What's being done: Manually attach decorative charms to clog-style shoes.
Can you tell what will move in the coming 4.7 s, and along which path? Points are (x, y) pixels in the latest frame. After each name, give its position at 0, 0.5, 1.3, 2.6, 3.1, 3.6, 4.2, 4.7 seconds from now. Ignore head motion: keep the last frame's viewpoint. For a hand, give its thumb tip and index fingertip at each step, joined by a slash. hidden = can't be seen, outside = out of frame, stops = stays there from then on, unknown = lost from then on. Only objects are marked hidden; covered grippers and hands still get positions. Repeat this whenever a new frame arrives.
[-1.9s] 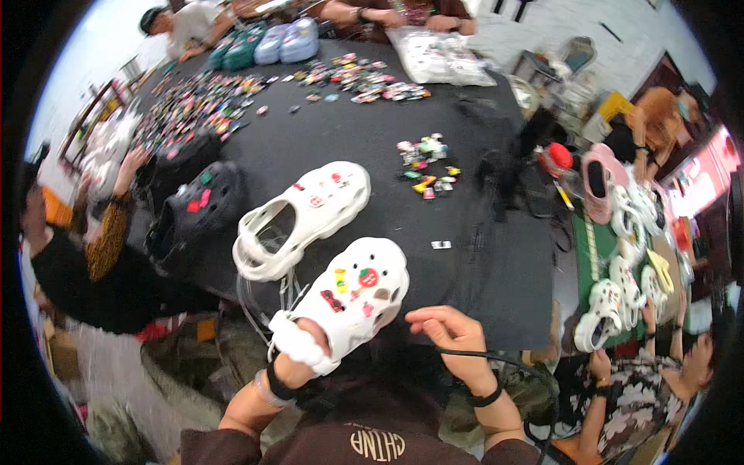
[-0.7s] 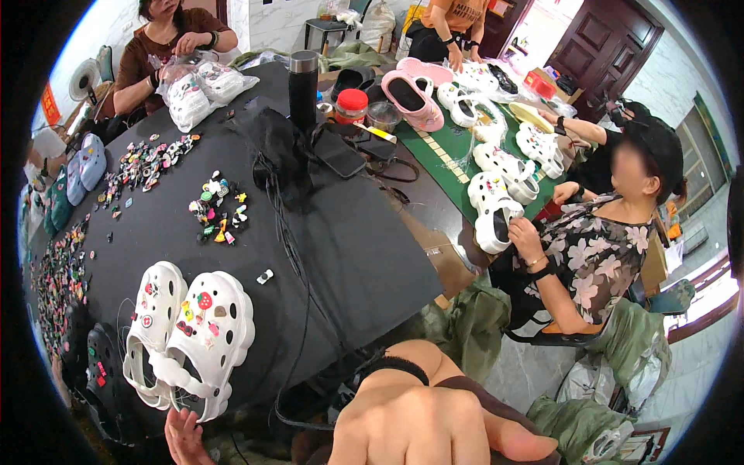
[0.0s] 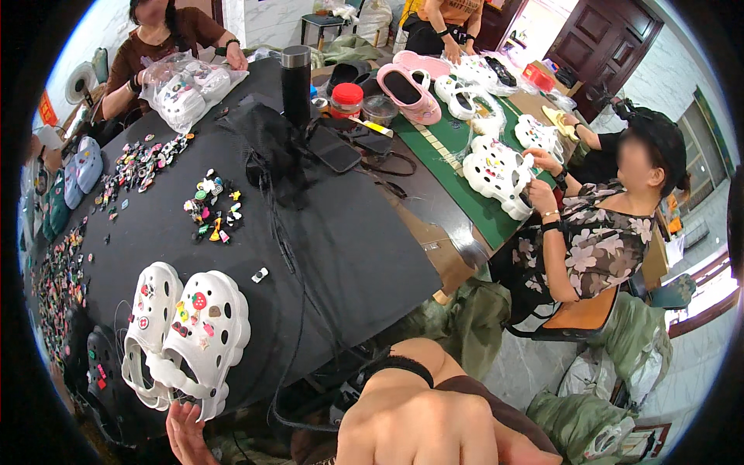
white clog with colorful charms: (205, 339) (205, 339) (205, 339) (205, 339) (268, 329) (377, 213) (482, 167) (456, 161)
white clog with red charms: (151, 325) (151, 325) (150, 330) (204, 344) (209, 341) (293, 186) (428, 148) (415, 144)
left hand: (172, 420)/(169, 392) (187, 433)/(177, 396) (166, 383)/(131, 371) (195, 384)/(159, 374) (255, 413)/(201, 382) (252, 402)/(204, 383) (252, 364)/(236, 347) (257, 357)/(237, 342)
right hand: (563, 448)/outside (561, 461)/outside (390, 266)/(383, 299) (331, 425)/(321, 417) (243, 389)/(261, 379) (295, 280)/(299, 250) (442, 153)/(456, 154) (422, 154)/(421, 155)

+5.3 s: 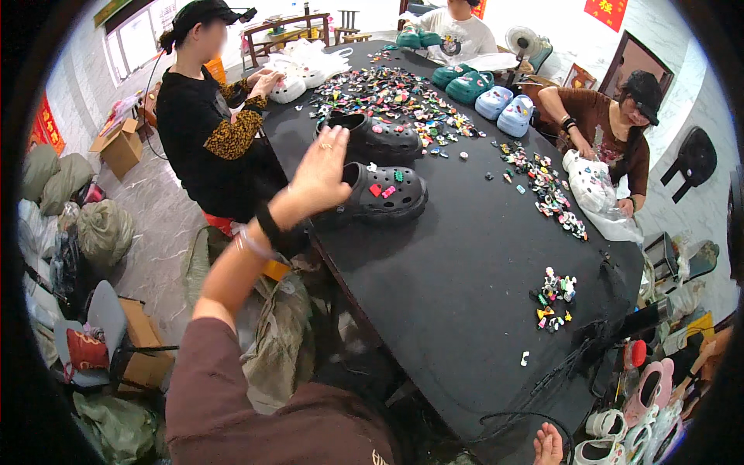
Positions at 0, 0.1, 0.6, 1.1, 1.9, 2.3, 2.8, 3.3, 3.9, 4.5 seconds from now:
black clog with green and white charms: (374, 194) (374, 194) (375, 191) (435, 280) (440, 314) (428, 316) (419, 350) (455, 351) (444, 354) (446, 354)
black clog with pink and red charms: (374, 139) (374, 139) (374, 148) (480, 231) (483, 258) stops
green and white striped charm: (524, 358) (524, 358) (524, 358) (524, 358) (524, 358) (520, 355) (550, 371) (544, 400) (524, 406) (503, 396)
left hand: (344, 187)/(349, 137) (333, 187)/(337, 129) (349, 169)/(351, 169) (421, 239)/(422, 232) (453, 299)/(427, 294) (432, 322)/(436, 309) (422, 366)/(421, 354) (458, 369)/(452, 357) (448, 374)/(448, 365) (447, 383)/(457, 365)
right hand: (553, 435)/(549, 427) (554, 435)/(549, 427) (538, 440)/(532, 431) (542, 449)/(539, 436) (543, 377)/(545, 373) (518, 358)/(527, 359) (551, 376)/(545, 372) (541, 405)/(549, 390) (521, 410)/(529, 399) (507, 398)/(513, 389)

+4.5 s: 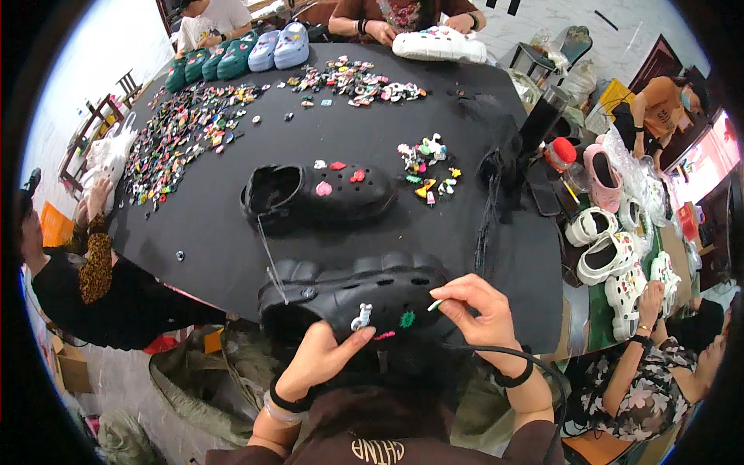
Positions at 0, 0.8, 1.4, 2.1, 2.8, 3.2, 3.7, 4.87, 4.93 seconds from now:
green and white striped charm: (436, 305) (448, 260) stops
small pink and green charm: hidden hidden hidden (447, 183) (510, 197) hidden hidden hidden hidden
right hand: (442, 303)/(438, 292) (460, 207)/(459, 203) (451, 208)/(459, 203) (461, 181)/(461, 179) (513, 202)/(514, 196) (517, 190)/(513, 182) (436, 173)/(436, 169) (467, 192)/(458, 188) (469, 210)/(460, 206)

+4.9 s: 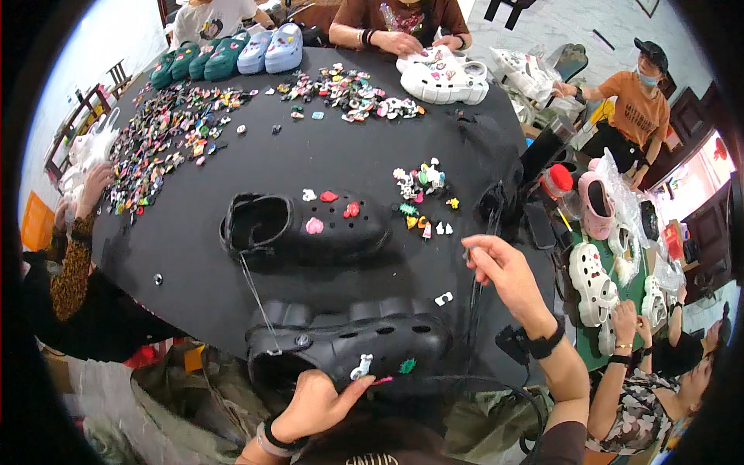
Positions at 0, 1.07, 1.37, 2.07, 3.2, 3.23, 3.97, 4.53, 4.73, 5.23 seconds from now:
black clog with green and white charms: (349, 351) (335, 329) (329, 334) (331, 344) (340, 319) (338, 318) (352, 318) (345, 318) (348, 322) (348, 342)
small orange-yellow charm: (467, 253) hidden hidden hidden hidden hidden hidden (369, 354) (369, 358) (380, 361)
left hand: (367, 383)/(363, 353) (345, 353)/(346, 338) (339, 357)/(343, 342) (346, 371)/(343, 354) (341, 351)/(344, 343) (340, 349)/(343, 341) (344, 341)/(347, 355) (344, 353)/(351, 340) (343, 361)/(346, 340) (368, 368)/(369, 342)
right hand: (476, 250)/(466, 244) (374, 358)/(376, 352) (360, 362)/(366, 351) (366, 375)/(347, 325) (356, 358)/(351, 341) (358, 360)/(353, 345) (369, 353)/(372, 347) (370, 355)/(381, 350) (371, 363)/(380, 356) (385, 366)/(389, 346)

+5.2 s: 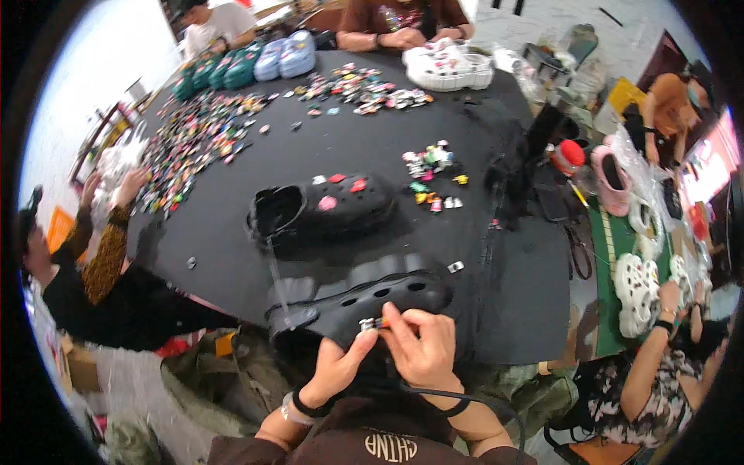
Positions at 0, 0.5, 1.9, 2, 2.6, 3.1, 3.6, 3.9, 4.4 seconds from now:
black clog with green and white charms: (355, 308) (353, 313) (360, 308) (354, 303) (360, 292) (365, 283) (364, 288) (361, 288) (357, 292)
small orange-yellow charm: (382, 324) (410, 314) (382, 324) (378, 322) hidden hidden hidden hidden hidden
left hand: (372, 333)/(374, 308) (376, 334)/(377, 315) (368, 337)/(365, 320) (361, 335)/(358, 318) (340, 317)/(338, 320) (342, 316)/(340, 312) (344, 319)/(344, 318) (342, 319)/(343, 324) (343, 326)/(349, 314)
right hand: (389, 331)/(388, 307) (409, 326)/(415, 314) (381, 341)/(387, 332) (380, 340)/(385, 328) (371, 335)/(371, 312) (369, 329)/(369, 308) (370, 330)/(371, 306) (371, 331)/(372, 308) (366, 334)/(364, 329)

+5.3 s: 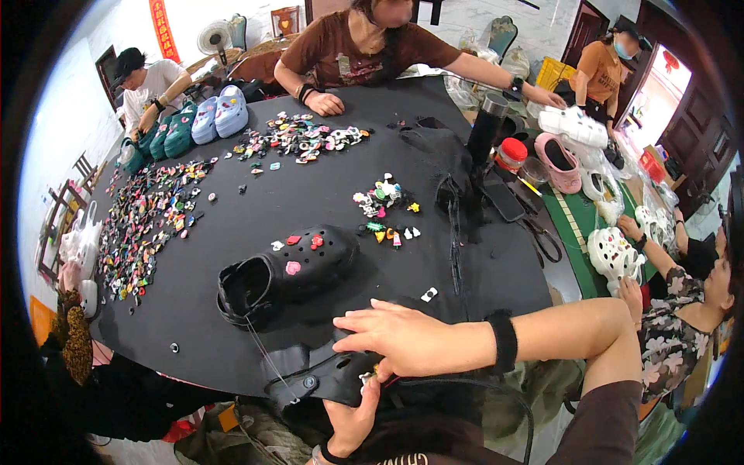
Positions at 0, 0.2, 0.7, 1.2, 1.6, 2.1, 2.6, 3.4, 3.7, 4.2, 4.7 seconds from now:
black clog with green and white charms: (331, 374) (328, 372) (344, 361) (339, 345) (355, 348) (357, 359) (351, 366) (342, 355) (343, 357) (345, 347) (346, 351)
small orange-yellow charm: (375, 370) (378, 370) (369, 367) (359, 365) (394, 259) hidden hidden hidden hidden hidden hidden
small yellow charm: (415, 208) (415, 208) (415, 208) (415, 208) (415, 208) (415, 208) (418, 214) (377, 346) (378, 352) hidden hidden
left hand: (369, 379)/(360, 362) (375, 385)/(361, 365) (369, 380)/(341, 358) (341, 371)/(336, 355) (347, 375)/(347, 364) (373, 382)/(372, 371) (382, 386)/(377, 372) (367, 355)/(366, 338) (382, 359)/(378, 343) (392, 363)/(376, 341) (392, 363)/(384, 354)
right hand: (384, 376)/(340, 344) (384, 374)/(338, 345) (364, 371)/(335, 346) (364, 365)/(349, 349) (392, 266)/(393, 259) (438, 200)/(432, 195) (422, 211)/(420, 213) (397, 348)/(383, 340) (396, 359)/(389, 350) (398, 355)/(388, 354) (401, 357)/(391, 358)

